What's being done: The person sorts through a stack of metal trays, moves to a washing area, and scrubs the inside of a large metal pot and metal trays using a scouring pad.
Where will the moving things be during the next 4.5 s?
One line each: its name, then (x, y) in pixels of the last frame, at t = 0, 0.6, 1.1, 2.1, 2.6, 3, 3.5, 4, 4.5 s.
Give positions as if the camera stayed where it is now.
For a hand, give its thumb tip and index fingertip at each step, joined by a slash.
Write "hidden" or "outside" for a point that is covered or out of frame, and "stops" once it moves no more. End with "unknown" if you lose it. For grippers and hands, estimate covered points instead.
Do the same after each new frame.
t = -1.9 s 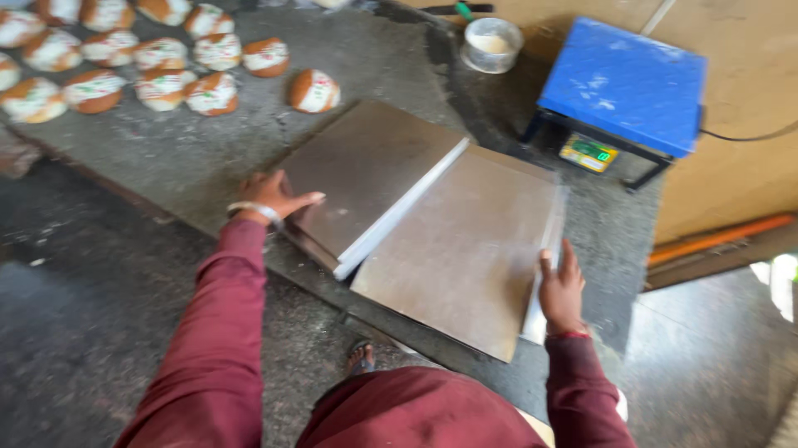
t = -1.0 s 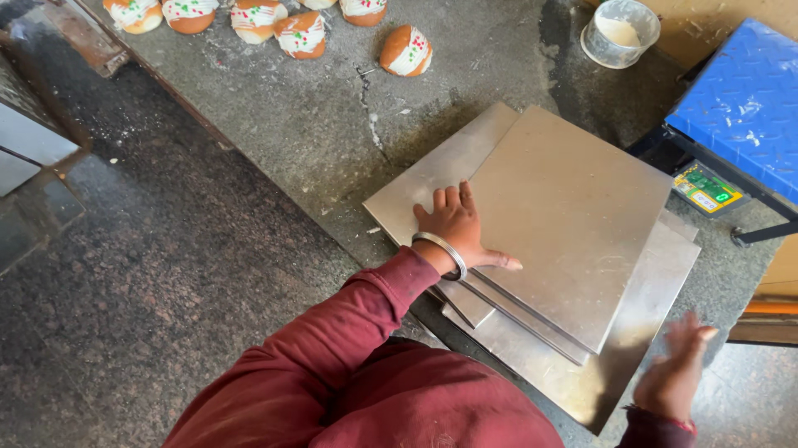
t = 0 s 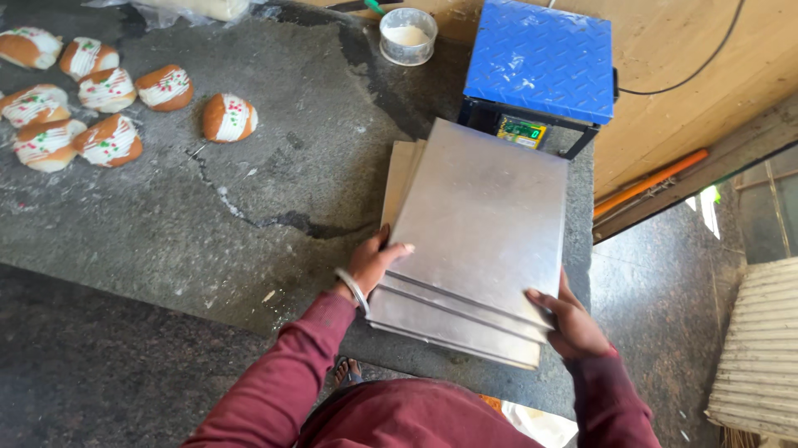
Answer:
stack of flat steel trays: (480, 224) (463, 221) (463, 221) hidden hidden hidden hidden hidden hidden
stack of flat steel trays: (461, 339) (445, 318) (445, 318) hidden hidden hidden hidden hidden hidden
left hand: (403, 247)/(383, 224) (403, 294)/(376, 229) (358, 329)/(317, 271) outside outside outside outside outside outside
right hand: (537, 297)/(548, 255) (504, 309)/(545, 261) (417, 343)/(434, 291) outside outside outside outside outside outside

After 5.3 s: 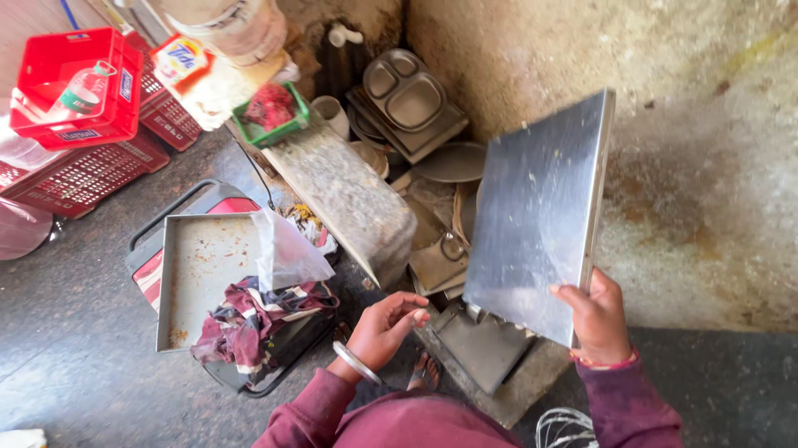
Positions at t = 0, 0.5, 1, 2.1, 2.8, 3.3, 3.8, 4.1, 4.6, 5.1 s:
rectangular steel baking tray: (539, 218) outside (399, 37) (434, 44) (421, 64) (432, 56) (440, 44) outside (444, 27) (435, 53)
white plastic tap: (343, 35) (343, 35) (343, 35) (343, 35) (343, 35) (343, 35) (343, 35) (343, 35) (373, 38) (373, 49)
left hand: (416, 315)/(423, 304) (322, 197)/(337, 195) (383, 49)/(388, 54) (411, 46)/(407, 46) (404, 57)/(398, 61) (409, 52)/(401, 59) (423, 67)/(413, 56) (454, 72)/(452, 69) (413, 58)/(413, 67) (371, 42)/(374, 50)
right hand: (559, 287)/(554, 267) (562, 224)/(560, 227) (479, 148)/(483, 153) (453, 137)/(451, 135) (453, 157)/(450, 154) (449, 163)/(451, 160) (471, 148)/(470, 147) (493, 111)/(481, 109) (471, 135)/(468, 136) (467, 143)/(458, 157)

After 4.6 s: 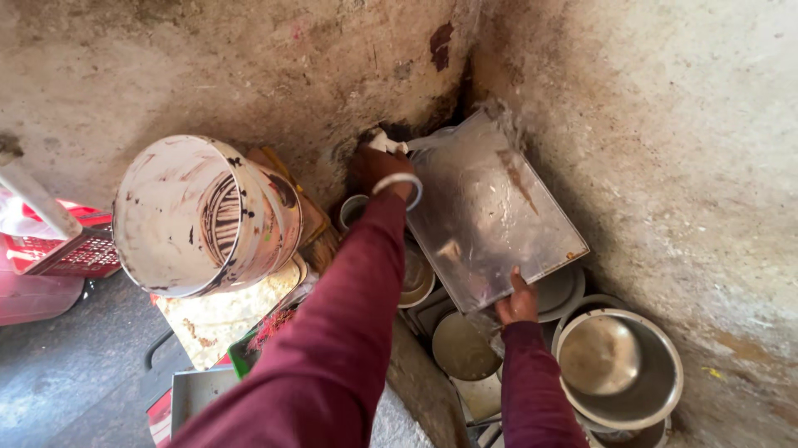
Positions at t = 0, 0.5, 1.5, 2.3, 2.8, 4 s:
rectangular steel baking tray: (493, 212) (469, 218) (466, 227) (486, 277) (516, 346) outside
white plastic tap: (385, 143) (385, 144) (393, 147) (362, 167) stops
left hand: (441, 188)/(440, 193) (383, 148)/(387, 155) (390, 145)/(396, 150) outside/(387, 404) outside outside
right hand: (518, 268)/(512, 261) (511, 266)/(497, 269) (503, 274)/(485, 279) (536, 341)/(547, 328) (601, 410)/(614, 416) outside

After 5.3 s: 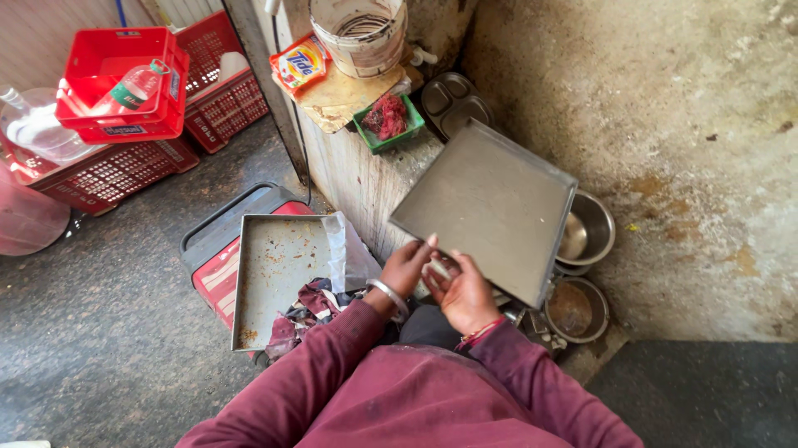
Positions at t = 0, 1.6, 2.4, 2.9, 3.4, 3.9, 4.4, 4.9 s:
rectangular steel baking tray: (489, 209) (470, 216) (453, 234) (469, 216) (472, 212) (477, 202) (471, 209) (471, 206)
red scouring pad: (387, 116) (420, 221) (457, 166) (414, 282) (442, 250) (452, 270) (429, 298) (444, 257)
left hand: (431, 242)/(430, 254) (400, 262)/(370, 231) (388, 267)/(354, 225) (381, 237)/(366, 220) (391, 237)/(390, 236) (395, 238)/(394, 236) stops
right hand: (460, 253)/(445, 255) (419, 228)/(420, 226) (445, 160)/(440, 168) (423, 289)/(403, 292) (444, 270)/(431, 259) (472, 296)/(460, 297) (434, 311)/(432, 311) (435, 264)/(439, 260)

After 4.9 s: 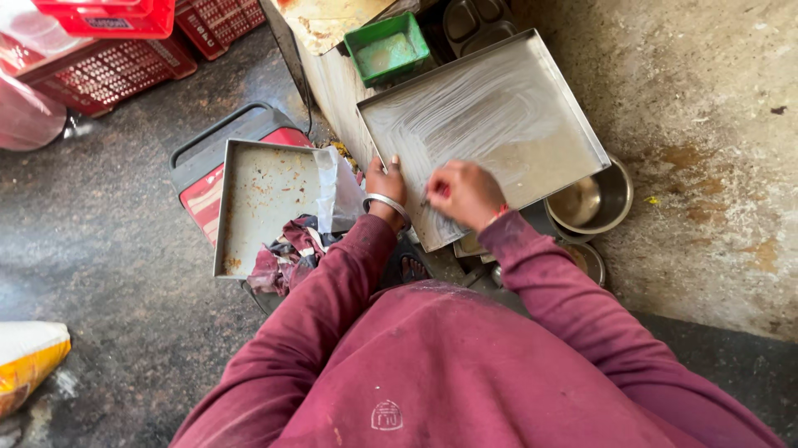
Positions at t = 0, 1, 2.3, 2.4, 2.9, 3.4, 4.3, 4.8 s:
rectangular steel baking tray: (480, 134) (474, 154) (471, 161) (482, 153) (489, 144) (493, 150) (514, 143) (658, 69)
red scouring pad: (439, 190) (586, 163) (537, 67) (490, 72) (551, 117) (549, 177) (582, 195) (529, 91)
left hand: (396, 158)/(391, 163) (398, 160)/(374, 134) (399, 152)/(374, 113) (397, 150)/(369, 111) (419, 162)/(384, 117) (410, 167)/(380, 124) (456, 187)/(492, 177) (491, 117)/(488, 117)
right hand: (429, 196)/(433, 193) (589, 183)/(563, 162) (512, 78)/(517, 71) (463, 85)/(474, 69) (538, 123)/(546, 114) (550, 181)/(538, 183) (599, 196)/(594, 159) (559, 70)/(545, 47)

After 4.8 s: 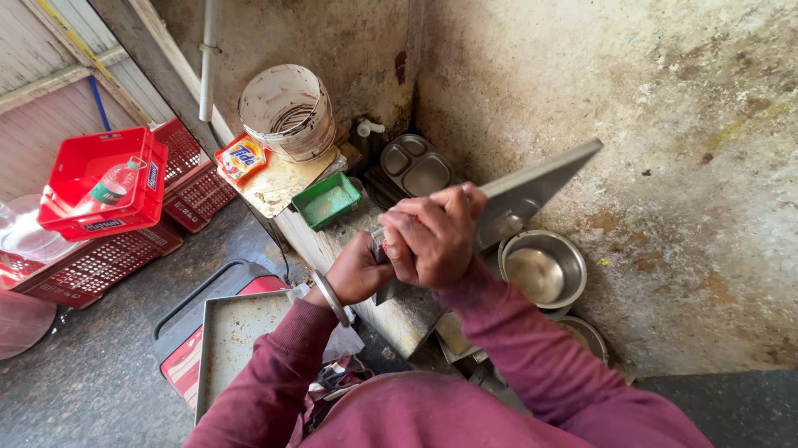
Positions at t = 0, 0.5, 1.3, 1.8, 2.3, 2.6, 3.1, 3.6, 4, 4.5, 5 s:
rectangular steel baking tray: (505, 209) (494, 202) (449, 213) (406, 169) (412, 165) (399, 150) (424, 181) (402, 167) (361, 148) (347, 158) (351, 173)
red scouring pad: (384, 249) (455, 191) (565, 101) (492, 137) (498, 131) (525, 134) (477, 50) (491, 152) (493, 129) (432, 209) (342, 235)
left hand: (400, 262)/(398, 262) (420, 245)/(423, 242) (366, 235)/(367, 203) (364, 163)/(333, 177) (368, 152)/(337, 166) (318, 151)/(298, 170) (373, 184)/(347, 160) (347, 135)/(329, 150) (273, 125)/(266, 140) (257, 141)/(255, 155) (270, 153)/(266, 173)
right hand: (394, 234)/(391, 220) (416, 201)/(420, 197) (528, 80)/(561, 99) (519, 83)/(504, 104) (528, 80)/(512, 102) (570, 111)/(533, 124) (471, 36)/(468, 48) (501, 96)/(506, 136) (487, 90)/(501, 116) (451, 178)/(433, 200) (342, 257)/(343, 217)

